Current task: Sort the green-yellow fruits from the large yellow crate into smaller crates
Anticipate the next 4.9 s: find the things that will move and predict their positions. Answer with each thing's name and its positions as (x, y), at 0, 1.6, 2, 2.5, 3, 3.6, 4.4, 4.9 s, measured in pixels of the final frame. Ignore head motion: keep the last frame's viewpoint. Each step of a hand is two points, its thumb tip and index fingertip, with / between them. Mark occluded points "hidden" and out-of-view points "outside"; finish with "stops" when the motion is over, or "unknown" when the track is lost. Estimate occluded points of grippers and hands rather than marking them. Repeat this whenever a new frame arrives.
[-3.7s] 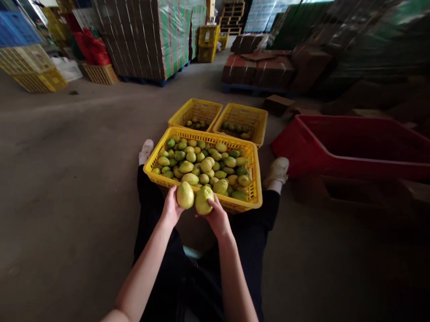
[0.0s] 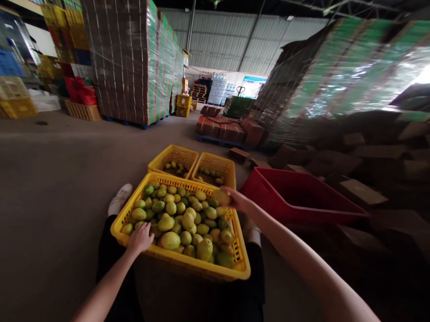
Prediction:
large oblong yellow fruit: (187, 220) (187, 220) (188, 216) (222, 233) outside (278, 317) (215, 292) (222, 288)
small green-yellow fruit: hidden hidden hidden hidden (182, 233) (181, 228) (168, 267) (169, 274)
left hand: (150, 232)/(151, 225) outside/(203, 321) outside/(99, 319) (156, 303)/(162, 298) (187, 239)/(188, 237) (179, 220)/(186, 218) (158, 252)/(166, 246) (157, 258)/(166, 252)

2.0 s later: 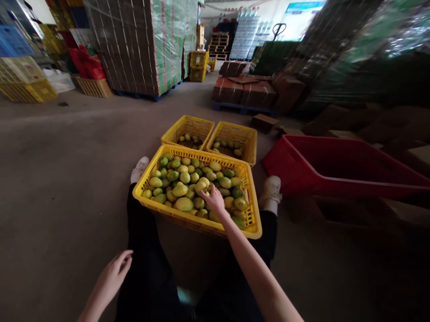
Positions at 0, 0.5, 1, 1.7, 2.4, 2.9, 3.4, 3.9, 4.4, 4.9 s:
large oblong yellow fruit: (202, 186) (237, 201) outside (282, 268) (222, 241) (229, 240) (207, 250) (212, 256) (216, 263) (214, 241)
small green-yellow fruit: hidden hidden (198, 201) (195, 196) (182, 226) (184, 232) (182, 243) (188, 251) (189, 256) (189, 236)
left hand: (130, 259)/(135, 256) (176, 251)/(181, 248) (202, 206)/(204, 204) (193, 189)/(200, 188) (174, 214)/(180, 210) (172, 219)/(180, 214) (166, 220)/(180, 232) (175, 226)/(188, 241) (181, 228)/(190, 246) (187, 217)/(191, 218)
right hand: (202, 193)/(208, 190) (238, 192)/(234, 193) outside (286, 254)/(262, 241) (232, 234)/(218, 221) (226, 243)/(230, 223) (189, 257)/(204, 226) (193, 262)/(208, 230) (197, 268)/(210, 236) (201, 248)/(210, 222)

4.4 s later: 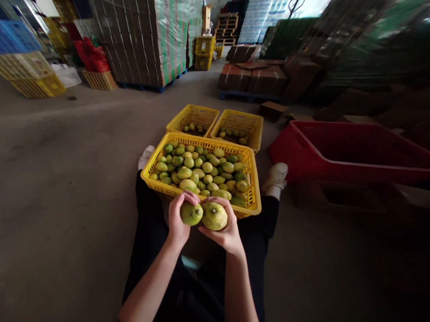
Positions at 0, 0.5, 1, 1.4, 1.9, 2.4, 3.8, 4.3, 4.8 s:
large oblong yellow fruit: (214, 216) (214, 206) (218, 205) (212, 205) (214, 203) (214, 205) (210, 208) stops
small green-yellow fruit: (191, 214) (193, 206) (189, 211) (186, 206) (193, 193) (195, 199) (191, 203) (189, 205) (184, 207)
left hand: (184, 192)/(193, 207) (190, 190)/(194, 191) (190, 200)/(190, 199) (186, 194)/(188, 193) (186, 185)/(196, 186) (191, 189)/(197, 193) (185, 188)/(190, 197) (183, 189)/(189, 199) (180, 190)/(186, 201)
right hand: (199, 227)/(211, 202) (203, 213)/(212, 196) (208, 209)/(214, 200) (207, 205)/(208, 196) (219, 193)/(210, 194) (222, 194)/(210, 196) (218, 195)/(210, 195) (210, 198)/(205, 198) (215, 195)/(209, 198)

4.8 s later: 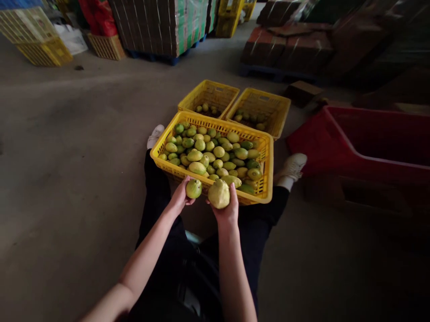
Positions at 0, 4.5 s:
left hand: (190, 172)/(196, 183) (187, 165)/(188, 162)
right hand: (227, 180)/(220, 182) (292, 137)/(284, 135)

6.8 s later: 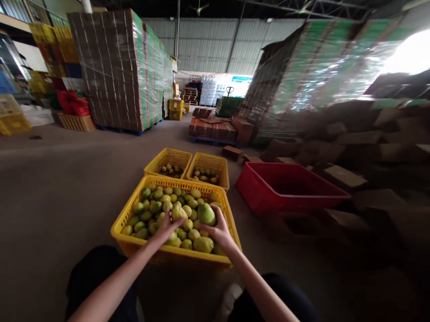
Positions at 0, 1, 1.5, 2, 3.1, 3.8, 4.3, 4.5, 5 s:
large green fruit: (206, 215) (206, 205) (205, 214) (199, 214) (203, 204) (201, 201) (203, 202) (202, 203) (200, 214)
pale yellow fruit: hidden (189, 206) (188, 213) hidden (186, 199) (185, 198) (187, 199) (186, 200) (186, 207)
right hand: (198, 225)/(208, 209) (208, 212)/(204, 198) (206, 201)/(201, 210) (195, 205)/(196, 210) (200, 212)/(206, 198) (209, 202)/(206, 199) (206, 204)/(205, 202) (207, 204)/(205, 203) (199, 204)/(197, 205)

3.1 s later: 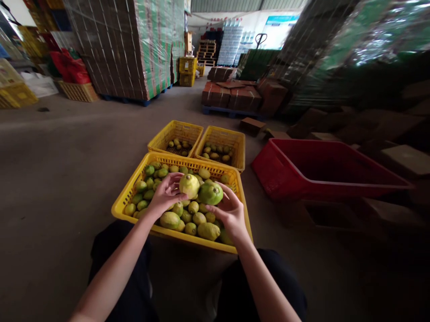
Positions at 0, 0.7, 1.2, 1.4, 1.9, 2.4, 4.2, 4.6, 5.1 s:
large green fruit: (211, 193) (208, 189) (210, 191) (209, 191) (206, 203) (210, 204) (209, 206) (203, 206) (203, 204)
pale yellow fruit: (189, 186) (188, 183) (192, 184) (190, 185) (190, 193) (184, 196) hidden (183, 204) (186, 199)
left hand: (189, 196)/(185, 177) (181, 181)/(179, 182) (185, 184)/(184, 183) (181, 184)/(184, 180) (190, 187)/(192, 185) (179, 188)/(188, 185) unknown
right hand: (206, 204)/(215, 185) (218, 193)/(216, 186) (215, 195)/(214, 190) (216, 194)/(213, 191) (205, 193)/(203, 192) (216, 189)/(207, 192) (212, 191)/(209, 194) (205, 195)/(201, 193) (203, 193)/(200, 195)

